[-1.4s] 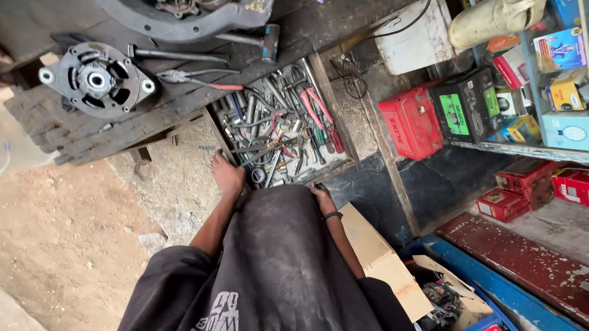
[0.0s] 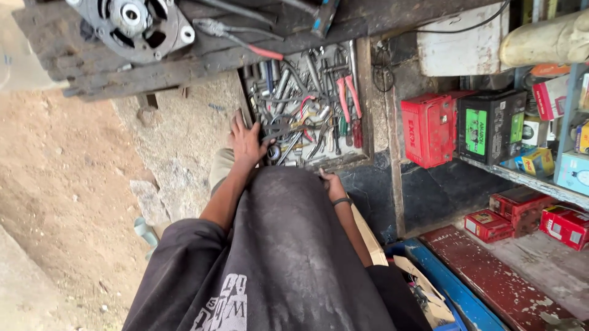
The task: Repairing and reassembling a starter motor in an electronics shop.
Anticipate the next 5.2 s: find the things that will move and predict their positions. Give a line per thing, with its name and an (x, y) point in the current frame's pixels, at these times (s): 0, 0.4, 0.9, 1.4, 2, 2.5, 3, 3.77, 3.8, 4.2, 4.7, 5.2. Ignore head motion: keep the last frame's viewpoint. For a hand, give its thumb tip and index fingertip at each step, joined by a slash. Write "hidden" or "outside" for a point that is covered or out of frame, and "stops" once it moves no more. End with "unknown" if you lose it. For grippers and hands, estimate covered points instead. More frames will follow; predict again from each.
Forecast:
yellow-handled screwdriver: hidden hidden hidden hidden (306, 140) (301, 157) (298, 166) (182, 22) (170, 7) outside outside outside
round metal end housing with two ears: (132, 18) (132, 18) (132, 18) (132, 18) (132, 18) (132, 18) (132, 18) (132, 18) (132, 18) (142, 26) (148, 24) (146, 23)
brass-handled scissors: (285, 131) (285, 131) (284, 115) (284, 120) (284, 120) (284, 120) (284, 120) hidden hidden hidden hidden hidden
left hand: (272, 141)/(258, 126) (261, 148)/(255, 124) (257, 110)/(228, 93) (224, 201)/(218, 198) (235, 190)/(228, 182) (281, 171)/(287, 174) (274, 183)/(281, 183) (187, 77)/(171, 70) (175, 70)/(152, 61) (157, 22)/(58, 12) (159, 26)/(66, 13) (154, 25)/(65, 12)
right hand: (320, 170)/(315, 173) (319, 166)/(314, 163) (318, 169)/(320, 168) (321, 176)/(333, 180) (297, 159)/(301, 154) (306, 153)/(305, 150) (307, 165)/(304, 156) outside/(197, 7) outside outside outside outside

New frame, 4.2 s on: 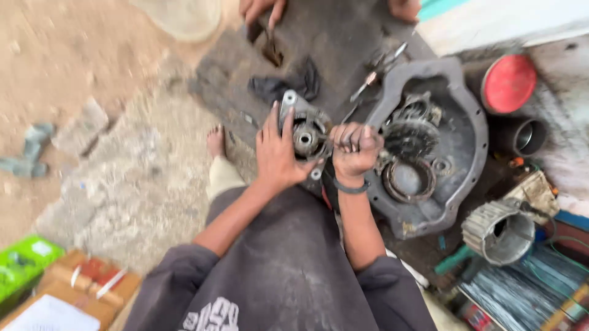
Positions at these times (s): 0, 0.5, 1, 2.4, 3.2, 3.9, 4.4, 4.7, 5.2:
yellow-handled screwdriver: (348, 143) (339, 144) (334, 136) (331, 143) (327, 132) (335, 142) (332, 135) (329, 125) (336, 133)
round metal end housing with two ears: (305, 139) (308, 141) (308, 140) (308, 141) (308, 142) (312, 140) (309, 142) (314, 140) (314, 129)
left hand: (321, 160)/(288, 106) (317, 158)/(285, 103) (316, 155)/(285, 100) (313, 156)/(292, 97) (314, 147)/(290, 100) (319, 141)/(295, 103) (316, 143)/(294, 107) (316, 143)/(296, 106) (304, 137)/(292, 98)
right hand: (370, 132)/(358, 153) (357, 135)/(350, 153) (352, 131)/(346, 150) (344, 149)/(340, 164) (361, 135)/(337, 142) (365, 141)/(349, 156) (358, 129)/(352, 149) (345, 119)/(348, 140) (362, 123)/(369, 127)

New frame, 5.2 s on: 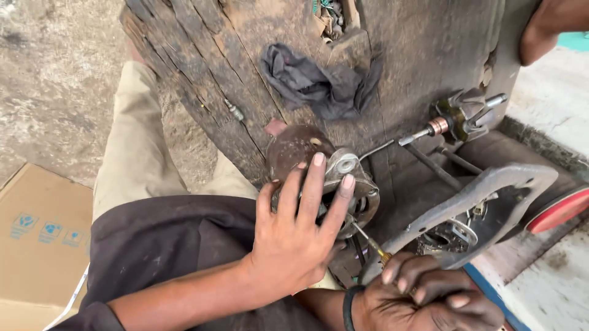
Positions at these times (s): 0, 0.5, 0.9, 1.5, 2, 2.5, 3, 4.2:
yellow-handled screwdriver: (385, 257) (385, 255) (392, 288) outside (399, 309) (403, 312) (405, 313) (386, 293)
red-handled pliers: hidden hidden hidden hidden (313, 226) (271, 223) (308, 300) outside
round metal end housing with two ears: (338, 198) (341, 195) (334, 213) (387, 296) (385, 315) (385, 319) (377, 316) (367, 298)
left hand: (331, 232)/(347, 179) (331, 231)/(350, 179) (362, 267)/(371, 257) (392, 302)/(442, 316) (403, 302)/(416, 310) (400, 306)/(420, 317) (406, 308)/(422, 316) (380, 290)/(414, 303)
right hand: (456, 312)/(447, 295) (456, 316)/(433, 299) outside/(414, 296) outside/(535, 329) (289, 252)/(296, 249) (281, 231)/(296, 228) (283, 312)/(314, 297) outside

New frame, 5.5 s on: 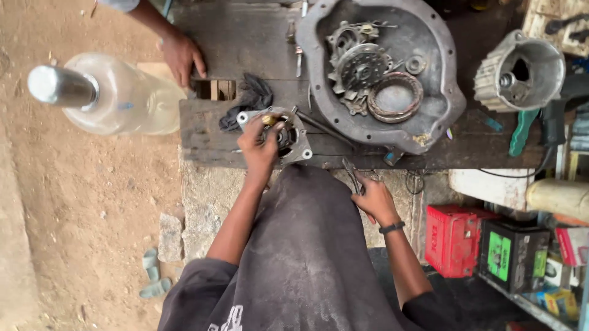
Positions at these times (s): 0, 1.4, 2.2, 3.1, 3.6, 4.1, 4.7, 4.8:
yellow-handled screwdriver: (270, 122) (276, 124) (277, 123) (276, 126) (285, 124) (281, 122) (288, 127) (290, 126)
red-handled pliers: (356, 183) (316, 154) (346, 171) (347, 160) (347, 160) hidden hidden hidden
left hand: (277, 123)/(274, 114) (273, 129)/(279, 118) (271, 128)/(278, 116) (277, 133)/(276, 129) (245, 137)/(223, 127) (246, 139)/(247, 126) stops
right hand: (355, 198)/(355, 171) (307, 160)/(295, 129) (352, 189)/(343, 160) (255, 119)/(260, 113) (287, 104)/(287, 128) (289, 103)/(296, 126) (304, 100)/(303, 128) (308, 102)/(304, 129)

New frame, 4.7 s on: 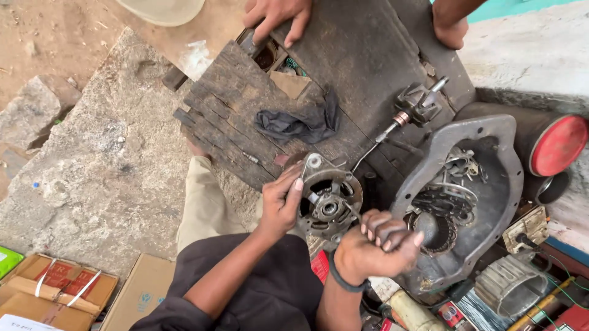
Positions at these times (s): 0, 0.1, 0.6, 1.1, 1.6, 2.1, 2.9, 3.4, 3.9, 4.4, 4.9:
yellow-handled screwdriver: (374, 230) (374, 227) (367, 237) (372, 241) (375, 228) (384, 231) (367, 230) (383, 219) (373, 229) (356, 230) (363, 234)
right hand: (426, 236)/(391, 249) (427, 239)/(390, 250) (399, 246)/(370, 255) (414, 243)/(388, 254) (424, 244)/(396, 253) (407, 255)/(398, 255) (412, 280)/(384, 246) (437, 227)/(417, 237) (413, 237)/(396, 245) (371, 220)/(361, 228) (386, 224)/(375, 242)

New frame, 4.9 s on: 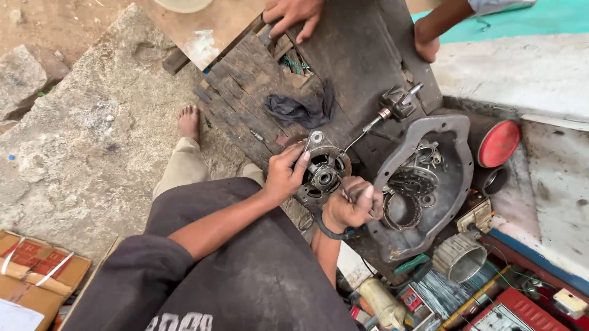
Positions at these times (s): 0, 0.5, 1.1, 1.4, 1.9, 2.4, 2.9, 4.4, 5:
yellow-handled screwdriver: (352, 193) (354, 190) (356, 191) (357, 192) (365, 189) (374, 198) (325, 233) (324, 236) (331, 237)
left hand: (307, 154)/(307, 145) (307, 152)/(308, 143) (306, 154)/(308, 143) (306, 155)/(308, 143) (306, 155)/(308, 143) (311, 157)/(312, 149) (349, 193)/(335, 142) (304, 220)/(332, 214) (289, 128)/(298, 100)
right hand: (370, 185)/(360, 201) (366, 189)/(361, 203) (375, 192)/(368, 206) (371, 193)/(368, 203) (375, 192)/(371, 198) (381, 195)/(374, 200) (319, 233)/(320, 228) (320, 238)/(317, 232) (328, 240)/(327, 228)

